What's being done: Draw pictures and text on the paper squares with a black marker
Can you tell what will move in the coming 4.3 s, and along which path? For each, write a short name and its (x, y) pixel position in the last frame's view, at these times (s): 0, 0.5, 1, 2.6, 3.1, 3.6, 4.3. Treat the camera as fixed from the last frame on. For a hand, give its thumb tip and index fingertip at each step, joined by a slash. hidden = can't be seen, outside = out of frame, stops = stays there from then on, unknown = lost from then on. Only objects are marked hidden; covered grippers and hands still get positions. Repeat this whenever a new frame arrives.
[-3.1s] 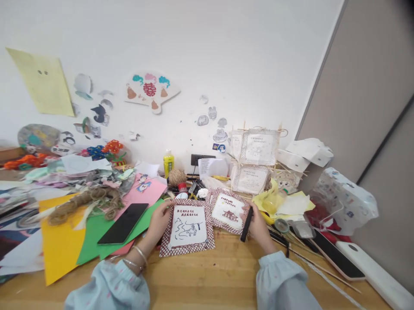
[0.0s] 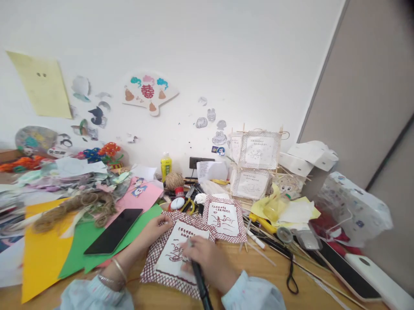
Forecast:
black marker: (201, 282) (225, 244) (183, 279) hidden (258, 242) (247, 239) (244, 237)
red-bordered paper square with yellow-accented drawing: (224, 219) (178, 242) hidden hidden hidden hidden hidden
red-bordered paper square with figure and hills: hidden (224, 215) (179, 250) (226, 242) (211, 232) (211, 239) (209, 240)
left hand: (177, 223)/(171, 226) (169, 212)/(167, 213) (177, 215)/(172, 203) (204, 247)/(203, 224) (200, 238)/(193, 216) (185, 214)/(181, 215) (177, 208)/(176, 203)
right hand: (180, 264)/(178, 257) (231, 227)/(225, 226) (174, 281)/(173, 265) unknown

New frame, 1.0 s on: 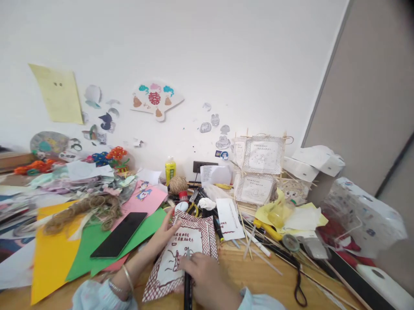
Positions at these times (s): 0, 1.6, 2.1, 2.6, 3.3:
black marker: (188, 286) hidden (264, 249) (252, 245) (249, 244)
red-bordered paper square with figure and hills: (183, 256) (231, 248) (216, 237) (216, 245) (213, 246)
left hand: (182, 219)/(177, 207) (208, 253)/(208, 229) (204, 244)/(197, 220) (190, 219)/(185, 219) (181, 212)/(180, 207)

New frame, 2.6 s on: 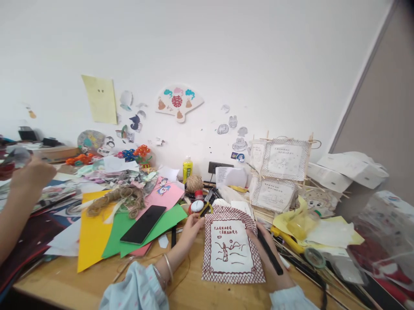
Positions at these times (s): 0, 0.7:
left hand: (205, 216)/(200, 216) (197, 209)/(196, 204)

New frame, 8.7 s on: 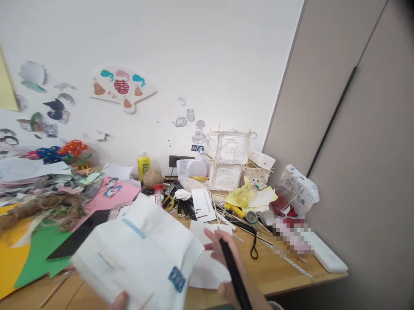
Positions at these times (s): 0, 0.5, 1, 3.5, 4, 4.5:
black marker: (235, 276) (315, 260) hidden (239, 252) (226, 245) (217, 234)
white tissue pack with blue label: hidden (267, 208) hidden (272, 158) stops
plain white paper square: (208, 258) (208, 258) (212, 257) (206, 257) (203, 252) (195, 244)
right hand: (210, 273)/(213, 234) (280, 218)/(262, 207) unknown

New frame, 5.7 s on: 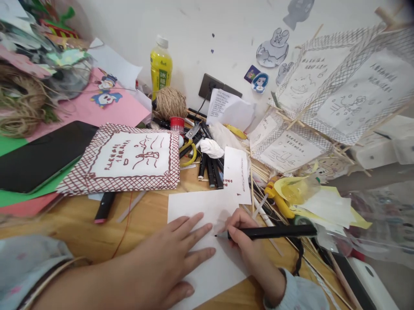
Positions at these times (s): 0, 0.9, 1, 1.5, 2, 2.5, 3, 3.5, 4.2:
black marker: (268, 232) (272, 251) (273, 256) (271, 259) (272, 257) (270, 251) (269, 245) (271, 246) (276, 238)
left hand: (187, 287)/(217, 252) (185, 284)/(216, 250) (184, 285)/(215, 252) (184, 284)/(215, 252) (186, 286)/(216, 253) (183, 288)/(215, 253) (184, 288)/(215, 253) (184, 288)/(216, 254) (199, 294)/(216, 255)
right hand: (226, 225)/(232, 233) (222, 231)/(224, 242) (222, 231)/(223, 243) (222, 226)/(222, 241) (221, 231)/(222, 244) (220, 233)/(223, 248) (220, 235)/(225, 251) (222, 234)/(228, 252) (230, 229)/(231, 243)

